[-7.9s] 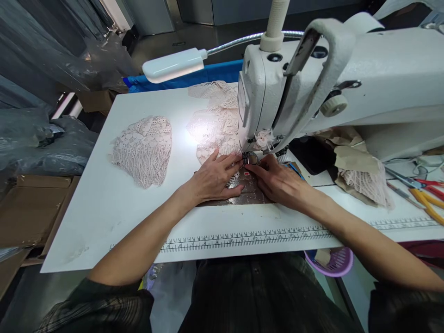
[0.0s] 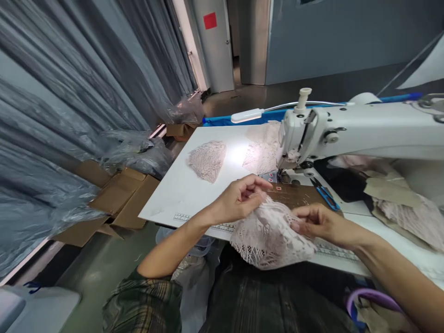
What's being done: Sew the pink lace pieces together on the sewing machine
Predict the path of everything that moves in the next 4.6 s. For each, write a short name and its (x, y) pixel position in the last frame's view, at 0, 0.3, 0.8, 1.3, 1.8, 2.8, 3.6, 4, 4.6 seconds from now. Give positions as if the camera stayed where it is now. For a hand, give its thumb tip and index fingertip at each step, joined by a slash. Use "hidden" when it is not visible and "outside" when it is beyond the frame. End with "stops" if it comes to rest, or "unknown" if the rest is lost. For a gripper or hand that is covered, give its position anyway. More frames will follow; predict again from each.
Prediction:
pink lace piece: (269, 235) (260, 200) (257, 197) (253, 195) (254, 194) (255, 192) (256, 195) (255, 195) (255, 189)
left hand: (268, 196)/(271, 190) (255, 173)/(256, 171) (273, 212)/(279, 186) (276, 201)/(276, 197) (273, 199)/(274, 202) (275, 201)/(277, 202) (275, 198)/(277, 187) (277, 195)/(277, 185) (274, 190)/(277, 181)
right hand: (292, 229)/(288, 236) (280, 191)/(289, 197) (291, 194)/(293, 192) (282, 202)/(275, 201) (286, 194)/(276, 185) (292, 199)/(276, 193) (291, 200)/(276, 194) (290, 200)/(277, 194) (288, 196)/(276, 190)

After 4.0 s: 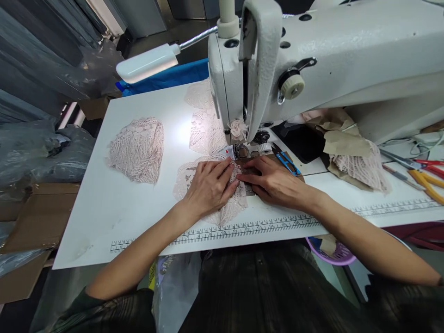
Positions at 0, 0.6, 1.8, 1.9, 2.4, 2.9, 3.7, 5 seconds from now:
pink lace piece: (212, 190) (210, 180) (210, 181) (211, 180) (209, 180) (211, 172) stops
left hand: (236, 182)/(235, 167) (232, 175)/(235, 161) (233, 179)/(236, 163) (234, 179)/(236, 162) (234, 177)/(236, 160) (233, 167)/(233, 151) (238, 188)/(240, 181) (233, 179)/(235, 179)
right hand: (251, 183)/(237, 179) (249, 178)/(235, 174) (248, 178)/(233, 174) (247, 177)/(235, 174) (247, 176)/(235, 172) (250, 170)/(238, 158) (258, 166)/(249, 157) (253, 166)/(240, 158)

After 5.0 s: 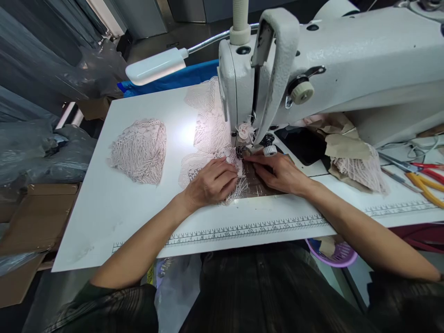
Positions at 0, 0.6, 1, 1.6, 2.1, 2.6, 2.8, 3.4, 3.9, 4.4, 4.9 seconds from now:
left hand: (237, 180)/(239, 181) (240, 184)/(243, 185) (242, 185)/(244, 186) (239, 181)/(242, 181) (238, 177)/(240, 177) (239, 172)/(240, 172) (239, 169)/(241, 168) (240, 177)/(241, 177) (241, 183)/(243, 179) (240, 182)/(242, 175) (239, 183)/(239, 179)
right hand: (256, 167)/(243, 160) (255, 173)/(240, 165) (255, 175)/(239, 172) (252, 173)/(238, 165) (254, 170)/(243, 158) (260, 167)/(252, 160) (260, 168)/(250, 159) (254, 173)/(240, 164) (254, 172)/(241, 164) (255, 174)/(240, 167) (255, 174)/(239, 168)

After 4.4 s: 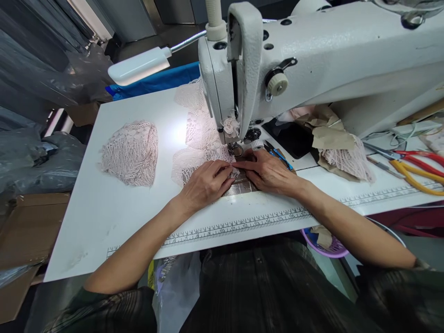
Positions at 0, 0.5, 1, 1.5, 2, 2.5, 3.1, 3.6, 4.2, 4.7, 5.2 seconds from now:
pink lace piece: (205, 167) (205, 168) (202, 167) (202, 164) (201, 159) (199, 155) (198, 154) (197, 139) (199, 142) stops
pink lace piece: (131, 153) (131, 153) (131, 153) (131, 153) (131, 153) (131, 153) (131, 153) (131, 153) (128, 157) (126, 158) (191, 194)
left hand: (232, 179)/(235, 172) (232, 180)/(232, 176) (232, 180)/(232, 174) (232, 178)/(232, 167) (231, 177)/(230, 162) (231, 174)/(229, 157) (231, 173)/(228, 154) (216, 137)/(218, 139) (136, 162)/(135, 154) (152, 167)/(156, 172) (168, 164)/(171, 170)
right hand: (247, 170)/(232, 164) (248, 170)/(232, 165) (247, 172)/(232, 166) (242, 167)/(232, 158) (243, 168)/(232, 160) (245, 163)/(237, 157) (252, 153)/(255, 158) (251, 157)/(244, 157) (248, 169)/(241, 158) stops

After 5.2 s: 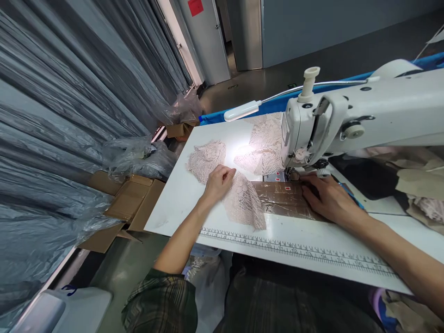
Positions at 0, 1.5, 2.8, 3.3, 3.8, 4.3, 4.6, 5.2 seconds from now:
pink lace piece: (243, 201) (268, 216) (272, 218) (270, 216) (261, 196) (271, 194) (265, 191) (263, 195)
left hand: (234, 171)/(233, 177) (259, 184)/(258, 178) (283, 195)/(283, 196) (271, 192)/(271, 189) (269, 169)/(264, 172) (279, 210)/(277, 199) (281, 213)/(280, 214) (281, 219)/(287, 219)
right hand: (303, 189)/(297, 182) (306, 192)/(300, 189) (286, 211)/(287, 197) (286, 209)/(294, 219) (267, 199)/(269, 203) (308, 222)/(298, 224) (294, 192)/(279, 185) (290, 192)/(279, 183)

